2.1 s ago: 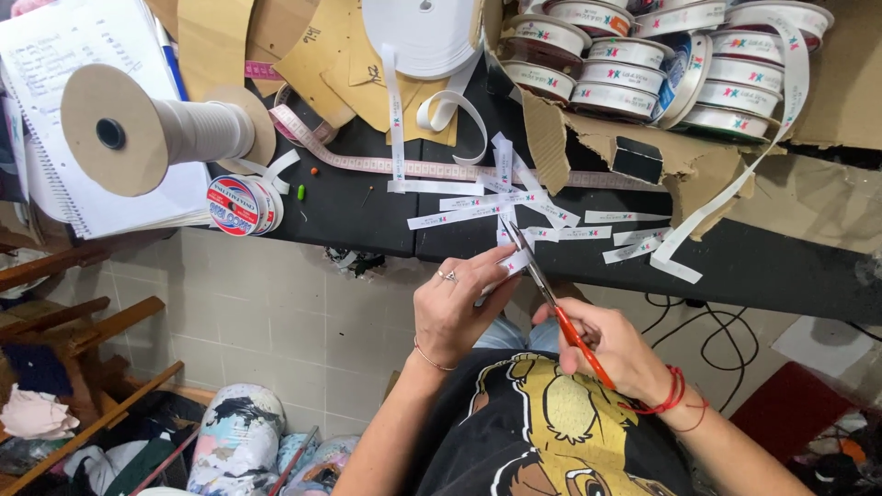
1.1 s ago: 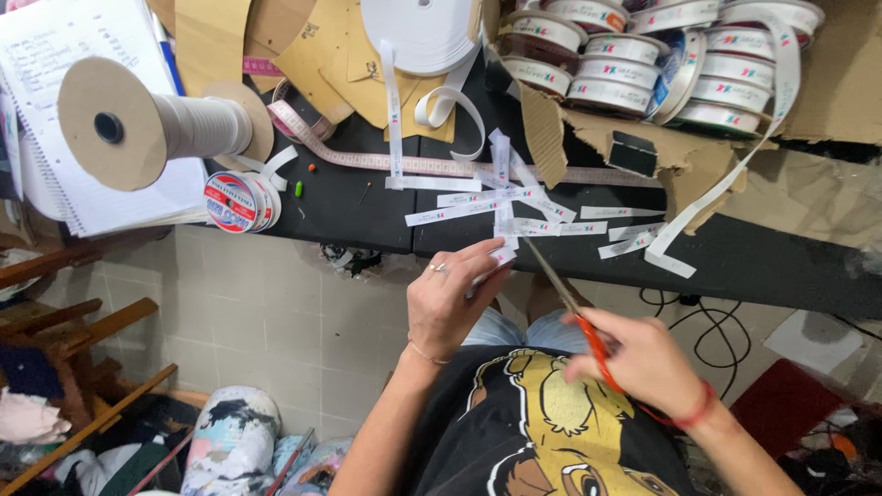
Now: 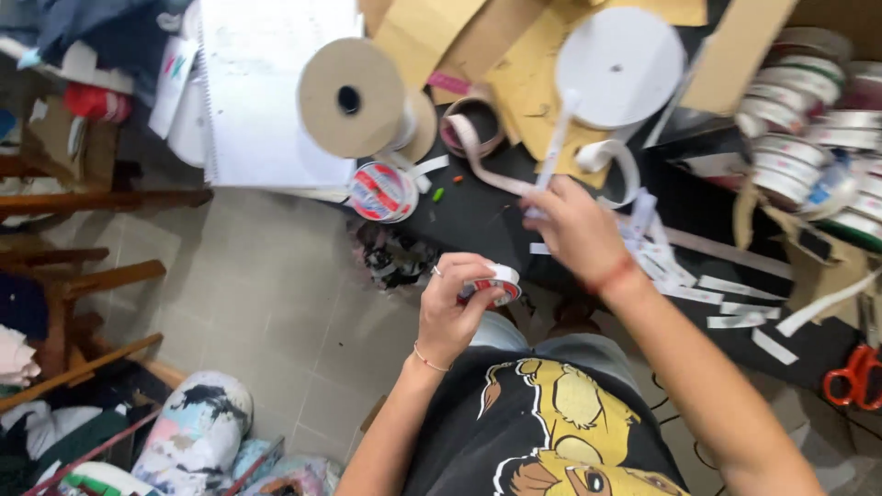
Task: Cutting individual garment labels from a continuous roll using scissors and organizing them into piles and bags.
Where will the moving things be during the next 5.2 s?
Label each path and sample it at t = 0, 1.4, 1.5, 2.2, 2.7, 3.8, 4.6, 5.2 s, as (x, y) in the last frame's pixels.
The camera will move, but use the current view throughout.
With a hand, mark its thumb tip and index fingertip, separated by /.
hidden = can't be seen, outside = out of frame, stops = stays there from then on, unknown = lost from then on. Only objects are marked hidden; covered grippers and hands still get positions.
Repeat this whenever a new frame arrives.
label ribbon roll with red and blue sides: (495, 284) (780, 382) (862, 412) outside hidden hidden hidden hidden
left hand: (503, 286)/(493, 275) (789, 388)/(794, 380) (876, 414)/outside outside outside outside outside (677, 283)/(680, 282)
right hand: (528, 221)/(527, 204) (787, 345)/(800, 352) (862, 368)/(873, 383) outside outside outside outside outside

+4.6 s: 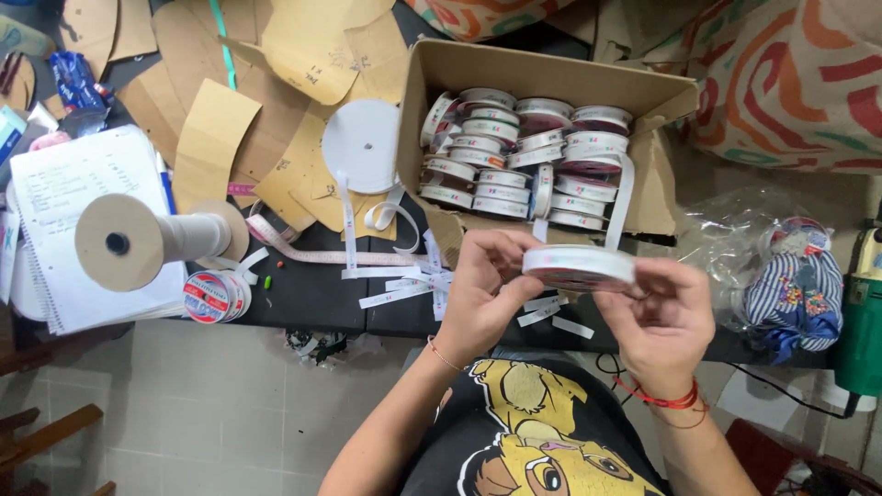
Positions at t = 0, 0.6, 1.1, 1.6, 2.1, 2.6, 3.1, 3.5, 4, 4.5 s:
orange-handled scissors: (642, 317) (642, 317) (642, 317) (642, 317) (642, 317) (640, 314) (651, 322) (579, 406) (402, 337) (418, 337)
label ribbon roll with red and blue sides: (580, 269) (588, 228) (319, 266) (325, 272) stops
left hand: (540, 283)/(516, 257) (405, 319)/(410, 317) (282, 336)/(280, 338) (282, 359)/(292, 321) (275, 331)/(274, 334) (375, 319)/(382, 316) (372, 317)/(379, 280) (357, 306)/(359, 292) (347, 321)/(366, 282) (338, 319)/(358, 276)
right hand: (601, 296)/(642, 262) (572, 269)/(595, 238) (313, 268)/(303, 250) (287, 351)/(283, 341) (324, 315)/(313, 319) (633, 349)/(645, 318) (644, 350)/(664, 323) (565, 440)/(575, 425) (397, 377)/(404, 339) (412, 389)/(419, 346)

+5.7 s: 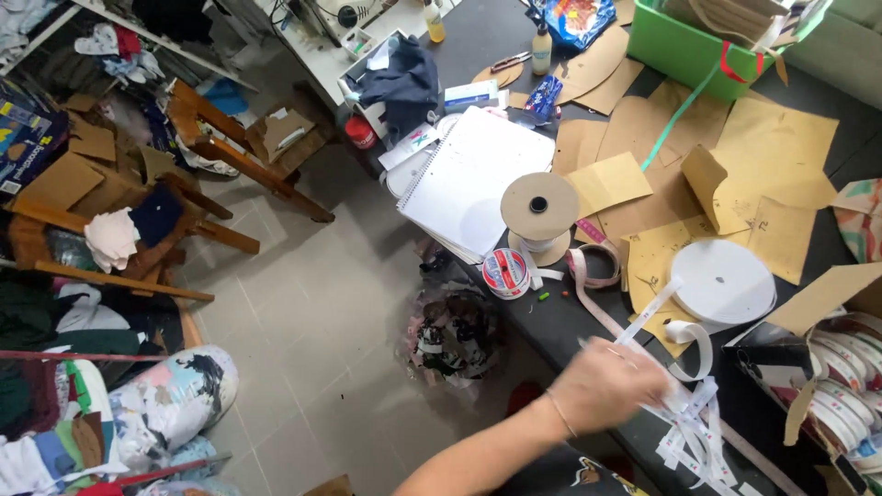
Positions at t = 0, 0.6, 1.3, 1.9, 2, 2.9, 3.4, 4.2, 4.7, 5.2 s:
label ribbon roll with red and blue sides: hidden (735, 465) outside outside outside (633, 431) (552, 366) (571, 361) (601, 383) (666, 426)
left hand: (652, 387)/(655, 383) (758, 464)/(773, 445) outside outside outside (613, 428)/(632, 423) (533, 366)/(544, 358) (561, 355)/(577, 353) (597, 378)/(608, 377) (660, 417)/(678, 419)

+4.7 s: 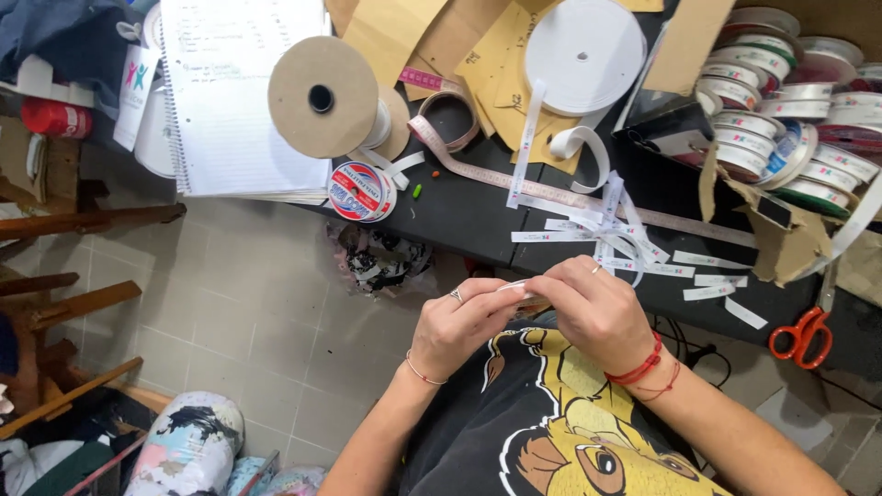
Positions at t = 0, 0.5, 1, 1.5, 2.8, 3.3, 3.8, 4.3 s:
label ribbon roll with red and blue sides: (521, 295) (598, 305) (783, 331) outside hidden hidden hidden hidden
left hand: (513, 299)/(523, 293) (593, 309)/(611, 308) (798, 338)/(843, 335) outside outside outside outside outside
right hand: (553, 274)/(531, 287) (638, 290)/(619, 304) (861, 329)/(841, 327) outside outside outside outside outside

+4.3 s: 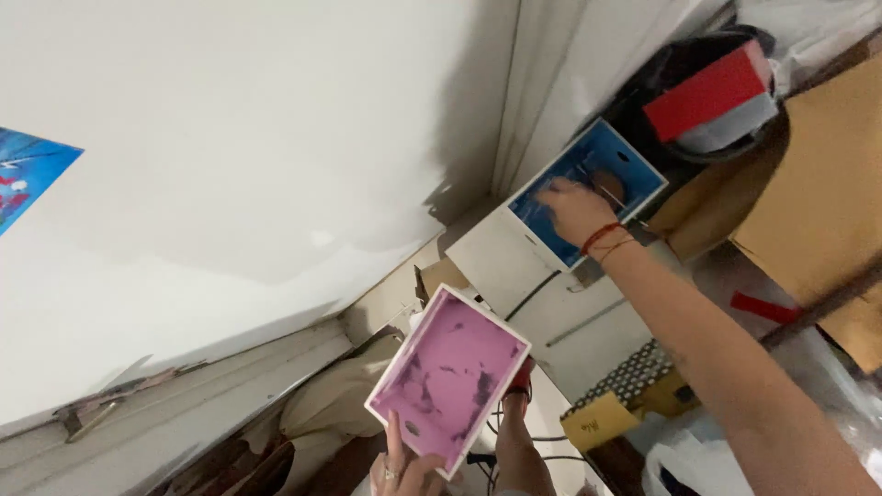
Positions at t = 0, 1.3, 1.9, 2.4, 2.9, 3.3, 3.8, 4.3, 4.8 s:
pink wooden crate: (448, 380) (760, 357) hidden hidden hidden hidden hidden hidden hidden
left hand: (413, 463)/(437, 468) outside/(733, 450) outside outside outside outside outside outside outside
right hand: (561, 209)/(539, 201) outside outside outside outside outside outside outside outside

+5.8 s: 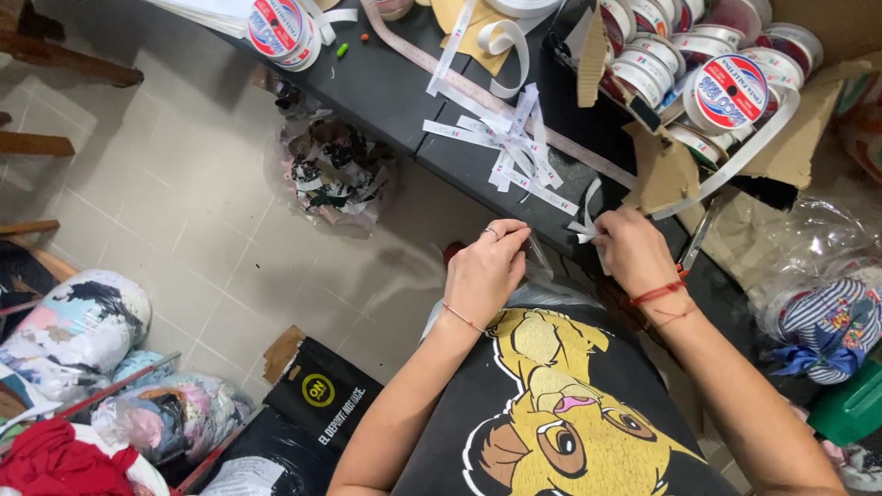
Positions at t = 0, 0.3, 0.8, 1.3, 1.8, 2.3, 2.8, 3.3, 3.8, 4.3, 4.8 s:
small clear plastic bag: (533, 259) (528, 256) (494, 237) (459, 219) (423, 165) (455, 111) (472, 188) (442, 158) (417, 147) (402, 146) (399, 139)
small bunch of cut white labels: (590, 223) (533, 238) hidden hidden hidden hidden hidden hidden hidden hidden hidden
large bunch of cut white labels: (520, 146) (520, 146) (520, 146) (507, 140) (506, 135) (468, 98) (479, 187) (454, 164) (427, 151) (413, 149) (411, 142)
few white label strips: hidden hidden hidden hidden hidden hidden (485, 106) (513, 134) (476, 94) (478, 87) (420, 67)
left hand: (517, 258)/(525, 238) (525, 262)/(527, 241) (511, 275)/(530, 252) (445, 231)/(446, 200) (409, 172)/(421, 144) (464, 134)/(466, 123) (454, 182)/(475, 165) (418, 168)/(435, 141) (396, 154)/(408, 124) (384, 153)/(396, 124) (381, 147)/(393, 117)
right hand: (597, 239)/(600, 236) (542, 251)/(542, 256) (544, 269)/(540, 270) (490, 195)/(524, 101) (505, 130)/(500, 123) (469, 124)/(461, 115) (501, 211)/(496, 217) (511, 167)/(522, 153) (476, 114)/(477, 90) (481, 82)/(486, 83) (436, 58)/(443, 47)

